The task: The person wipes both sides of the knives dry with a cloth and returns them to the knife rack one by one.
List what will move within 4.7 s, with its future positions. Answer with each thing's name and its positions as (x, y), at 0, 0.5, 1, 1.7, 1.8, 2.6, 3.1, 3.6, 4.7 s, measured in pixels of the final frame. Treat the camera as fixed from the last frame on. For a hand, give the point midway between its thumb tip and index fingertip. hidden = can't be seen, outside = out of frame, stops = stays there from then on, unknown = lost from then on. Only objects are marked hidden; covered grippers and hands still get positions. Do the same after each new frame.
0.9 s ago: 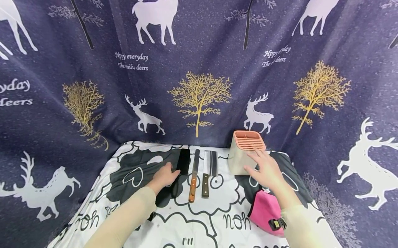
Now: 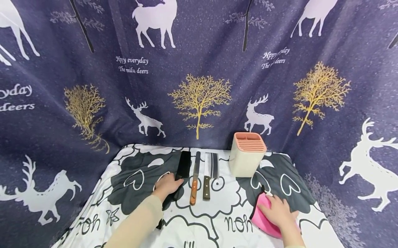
black cleaver knife: (182, 173) (182, 173) (182, 172) (183, 173) (184, 173) (184, 173) (183, 174) (184, 173) (190, 167)
pink cloth: (266, 216) (266, 216) (266, 216) (266, 216) (266, 216) (266, 213) (266, 212) (267, 213) (230, 171)
left hand: (177, 179) (176, 181) (174, 179) (180, 177) (180, 178) (181, 181) (181, 181) (182, 182) (189, 177)
right hand: (261, 200) (260, 204) (259, 205) (259, 205) (258, 205) (263, 209) (270, 208) (275, 204) (234, 159)

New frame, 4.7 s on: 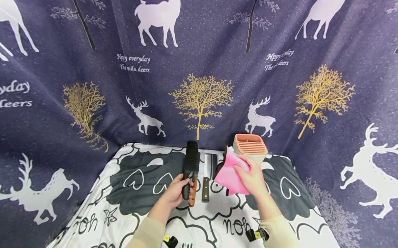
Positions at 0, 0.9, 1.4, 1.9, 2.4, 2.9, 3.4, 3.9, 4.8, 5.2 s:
black cleaver knife: (190, 168) (194, 173) (199, 158) (194, 177) (198, 177) (200, 176) (203, 181) (203, 180) (197, 176) (195, 162)
pink cloth: (231, 174) (204, 170) (194, 175) (200, 170) (201, 161) (206, 155) (211, 153) (218, 151) (200, 180) (191, 176)
left hand: (189, 178) (192, 182) (189, 184) (191, 184) (192, 185) (193, 189) (194, 193) (197, 193) (193, 188) (191, 185)
right hand: (235, 161) (202, 161) (191, 173) (196, 165) (199, 156) (204, 149) (209, 146) (216, 141) (193, 173) (187, 179)

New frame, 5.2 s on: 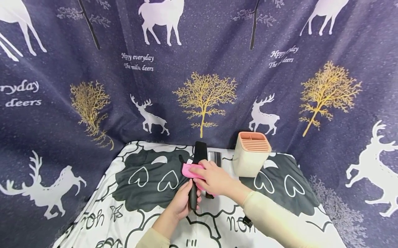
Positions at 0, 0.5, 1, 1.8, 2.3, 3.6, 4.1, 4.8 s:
black cleaver knife: (199, 160) (201, 161) (201, 161) (202, 181) (202, 180) (198, 183) stops
pink cloth: (195, 174) (201, 179) (202, 178) (212, 168) (213, 164) (206, 176) (197, 181) (204, 174)
left hand: (194, 182) (195, 186) (195, 189) (196, 194) (196, 195) (200, 203) (199, 196) (199, 198)
right hand: (191, 176) (198, 177) (199, 176) (208, 163) (210, 155) (201, 171) (195, 180) (201, 173)

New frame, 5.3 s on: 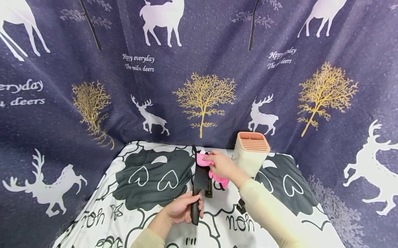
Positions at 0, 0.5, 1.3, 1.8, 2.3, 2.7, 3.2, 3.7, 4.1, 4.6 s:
black cleaver knife: (200, 183) (197, 176) (196, 177) (197, 177) (203, 170) (205, 170) (209, 173) (201, 171) stops
pink cloth: (209, 167) (211, 165) (196, 172) (198, 168) (204, 155) (209, 148) (217, 144) (212, 150) (203, 164) (203, 164)
left hand: (199, 198) (196, 190) (197, 186) (198, 187) (202, 182) (205, 184) (205, 189) (198, 182) (199, 176) (200, 178)
right hand: (206, 163) (207, 159) (195, 171) (197, 167) (202, 152) (208, 144) (216, 137) (211, 144) (202, 160) (202, 162)

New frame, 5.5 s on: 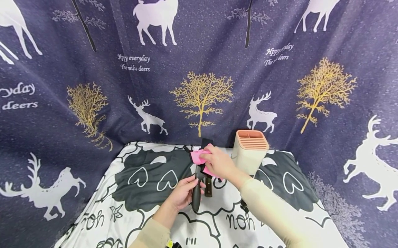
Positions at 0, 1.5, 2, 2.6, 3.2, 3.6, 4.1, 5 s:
black cleaver knife: (200, 174) (196, 170) (206, 158) (200, 154) (200, 158) (198, 164) (197, 168) (193, 167)
pink cloth: (203, 161) (209, 166) (202, 172) (196, 169) (193, 171) (192, 178) (193, 185) (216, 174)
left hand: (200, 181) (194, 176) (199, 174) (194, 174) (196, 175) (194, 178) (194, 177) (189, 173)
right hand: (202, 159) (210, 164) (198, 177) (195, 170) (194, 175) (195, 183) (197, 193) (218, 176)

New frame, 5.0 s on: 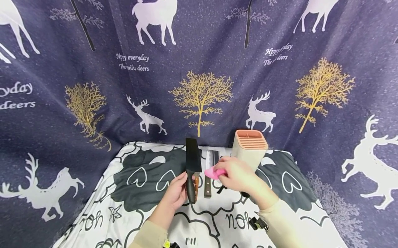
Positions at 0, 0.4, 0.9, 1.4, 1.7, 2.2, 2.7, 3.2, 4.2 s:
black cleaver knife: (193, 167) (200, 159) (200, 163) (202, 167) (200, 169) (197, 168) (190, 165) (194, 160) (196, 169)
pink cloth: (215, 174) (200, 170) (197, 176) (200, 179) (199, 182) (197, 190) (203, 192) (197, 177) (192, 186)
left hand: (189, 173) (195, 172) (196, 175) (198, 176) (196, 176) (194, 175) (186, 170) (189, 172) (191, 179)
right hand: (217, 176) (201, 176) (199, 185) (201, 190) (201, 195) (201, 202) (199, 194) (196, 175) (191, 190)

